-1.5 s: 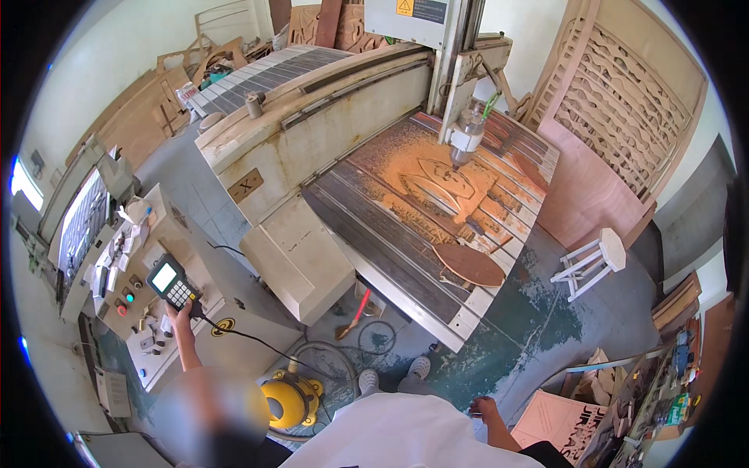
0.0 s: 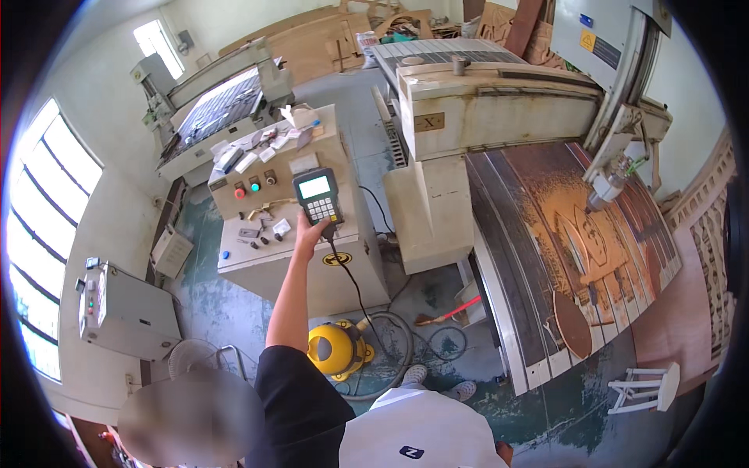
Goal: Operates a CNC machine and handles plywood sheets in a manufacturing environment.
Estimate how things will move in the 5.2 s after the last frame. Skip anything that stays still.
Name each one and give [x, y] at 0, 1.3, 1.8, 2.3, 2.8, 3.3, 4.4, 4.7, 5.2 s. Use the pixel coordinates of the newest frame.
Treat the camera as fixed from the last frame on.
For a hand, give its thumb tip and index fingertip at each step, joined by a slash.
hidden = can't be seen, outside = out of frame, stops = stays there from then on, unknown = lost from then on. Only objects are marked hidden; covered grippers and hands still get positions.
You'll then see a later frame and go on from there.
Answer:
left hand: [328, 218]/[318, 207] [316, 221]/[314, 209] [317, 223]/[314, 208] [316, 224]/[310, 208] [314, 224]/[308, 208] [318, 224]/[312, 207] [510, 343]/[509, 338] [553, 341]/[535, 332] [551, 335]/[529, 337]
right hand: [501, 437]/[499, 437] [496, 443]/[495, 442] [494, 442]/[493, 441] [491, 440]/[491, 439] [489, 442]/[487, 441] [490, 440]/[490, 440] [542, 458]/[541, 456] [585, 415]/[586, 412] [606, 305]/[607, 302]

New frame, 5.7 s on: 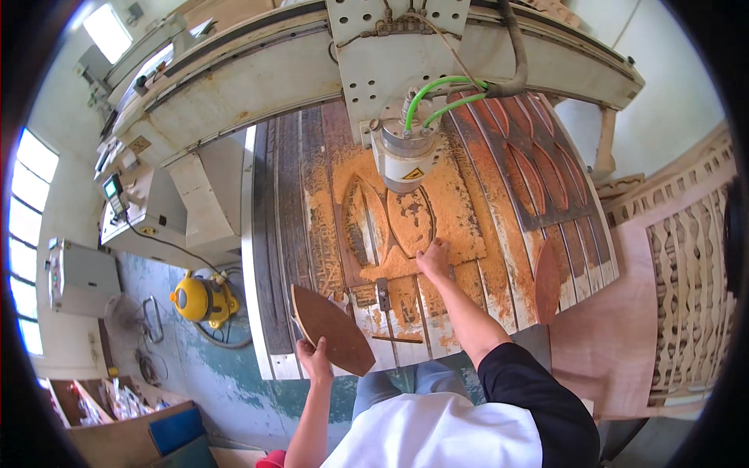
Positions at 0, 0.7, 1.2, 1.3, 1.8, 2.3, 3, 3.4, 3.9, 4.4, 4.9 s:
leaf-shaped wooden piece: [332, 330] [325, 408] [320, 413] [319, 416] [317, 425] [319, 419] [416, 334] [513, 304] [568, 401] outside outside
leaf-shaped wooden piece: [411, 220] [409, 222] [408, 222] [408, 222] [411, 221] [451, 171] [507, 252] [537, 329] [575, 405] outside outside
left hand: [324, 340]/[315, 339] [318, 416]/[311, 420] [315, 422]/[307, 425] [314, 424]/[307, 427] [314, 433]/[308, 437] [315, 426]/[308, 430] [380, 344]/[370, 338] [488, 313]/[488, 302] [574, 390]/[573, 378] outside outside
right hand: [421, 251]/[437, 241] [417, 241]/[420, 244] [421, 229]/[425, 236] [421, 229]/[425, 235] [421, 231]/[426, 237] [463, 200]/[467, 204] [514, 272]/[511, 277] [531, 357]/[526, 354] [554, 416]/[560, 410] outside outside

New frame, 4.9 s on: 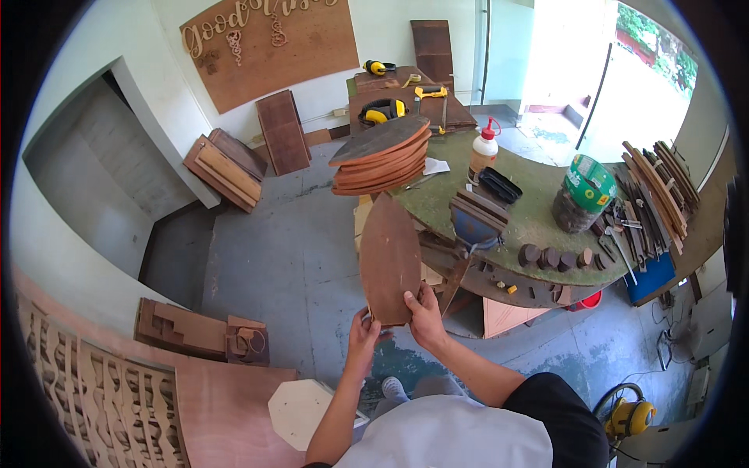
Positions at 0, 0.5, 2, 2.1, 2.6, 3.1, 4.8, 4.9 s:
leaf-shaped wooden piece: [387, 264] [408, 225] hidden hidden hidden hidden hidden hidden
leaf-shaped wooden piece: [390, 259] [404, 220] hidden hidden hidden hidden hidden hidden
left hand: [376, 321]/[374, 310] [373, 239]/[376, 235] [248, 238]/[248, 240] [239, 243]/[239, 244] [234, 224]/[234, 225] [246, 143]/[247, 144] [265, 112]/[266, 109] [264, 115]/[265, 113]
right hand: [409, 293]/[411, 281] [455, 332]/[462, 332] [346, 276]/[346, 279] [337, 250]/[337, 251] [313, 179]/[315, 181] [295, 166]/[297, 169] [266, 144]/[267, 148] [270, 131]/[272, 134]

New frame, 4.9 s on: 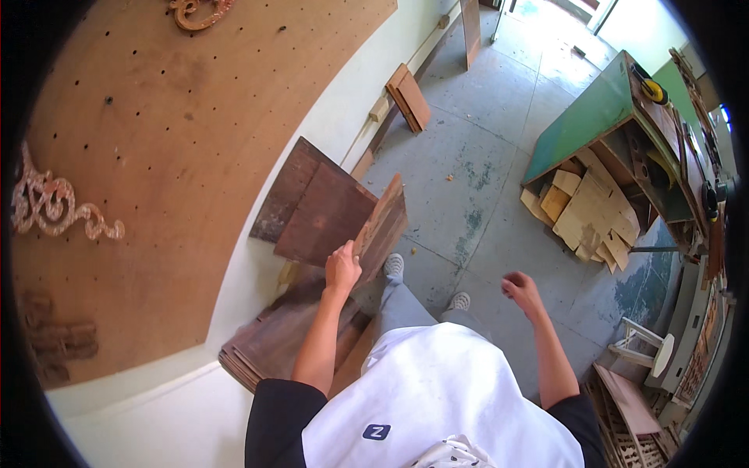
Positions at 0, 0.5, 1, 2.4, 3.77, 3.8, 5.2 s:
long dark brown wooden board: [382, 229] [428, 277] [428, 285] [432, 235] [370, 210] [370, 210] [356, 217]
left hand: [358, 255]/[353, 249] [448, 325]/[449, 309] [396, 332]/[402, 334] [449, 235]/[443, 224] [333, 190]/[325, 181] [332, 190]/[323, 181] [305, 196]/[296, 195]
right hand: [504, 282]/[503, 280] [474, 243]/[485, 229] [480, 255]/[480, 253] [519, 325]/[515, 327] [488, 400]/[485, 400] [487, 401]/[484, 402] [466, 417]/[462, 417]

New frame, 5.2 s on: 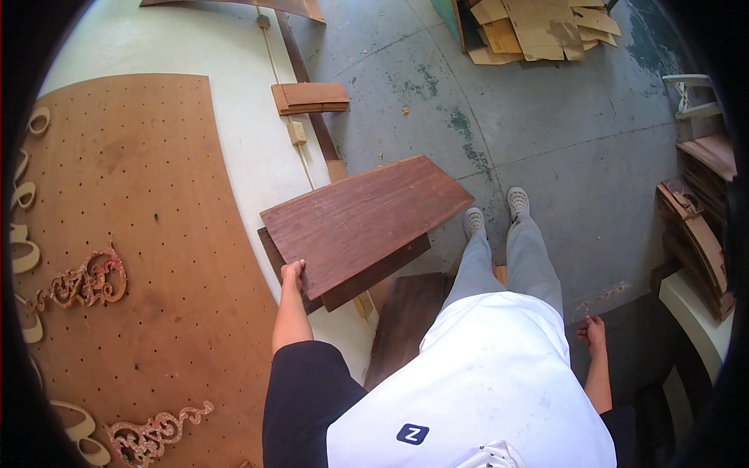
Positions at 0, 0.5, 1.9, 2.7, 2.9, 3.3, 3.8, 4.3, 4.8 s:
long dark brown wooden board: [364, 223] [365, 222] [359, 168] [344, 137] [328, 133] [293, 130] [281, 137] [281, 141] [282, 145]
left hand: [304, 261]/[301, 264] [302, 262]/[300, 266] [323, 185]/[312, 184] [306, 142]/[299, 140] [287, 151]/[279, 150] [263, 152]/[257, 154] [249, 160]/[244, 163] [246, 164]/[240, 166] [246, 171]/[240, 174]
right hand: [588, 316]/[587, 316] [587, 315]/[586, 315] [587, 259]/[585, 260] [572, 115]/[571, 121] [566, 111]/[567, 116] [554, 105]/[556, 109] [553, 110]/[556, 113] [552, 123]/[554, 127] [554, 123]/[557, 126]

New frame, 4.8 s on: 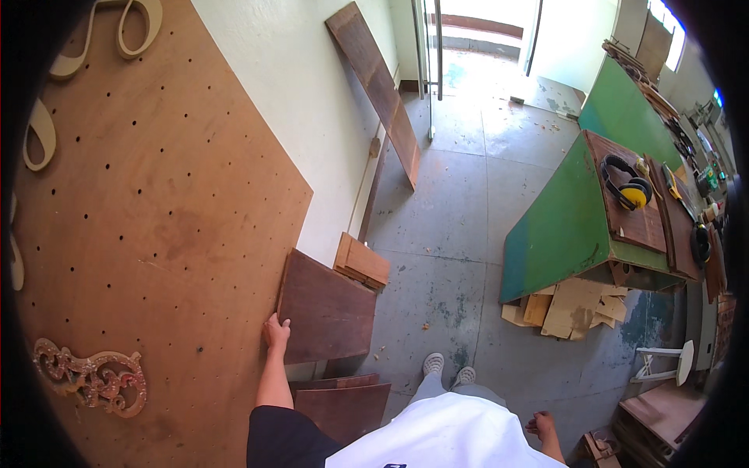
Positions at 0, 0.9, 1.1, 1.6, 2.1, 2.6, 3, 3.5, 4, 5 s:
shorter reddish-brown wooden board: [342, 411] [342, 411] [342, 411] [342, 411] [342, 411] [333, 416] [333, 419] [344, 425] [353, 428] [347, 399]
left hand: [288, 322]/[279, 318] [357, 395]/[354, 391] [365, 445]/[359, 443] outside [306, 446]/[290, 437] [313, 444]/[292, 432] [315, 440]/[290, 433] [320, 450]/[310, 447] [332, 461]/[324, 454] [311, 407]/[307, 400]
right hand: [536, 414]/[535, 414] [542, 407]/[541, 407] [549, 406]/[548, 405] [546, 443]/[546, 441] outside outside outside outside outside outside

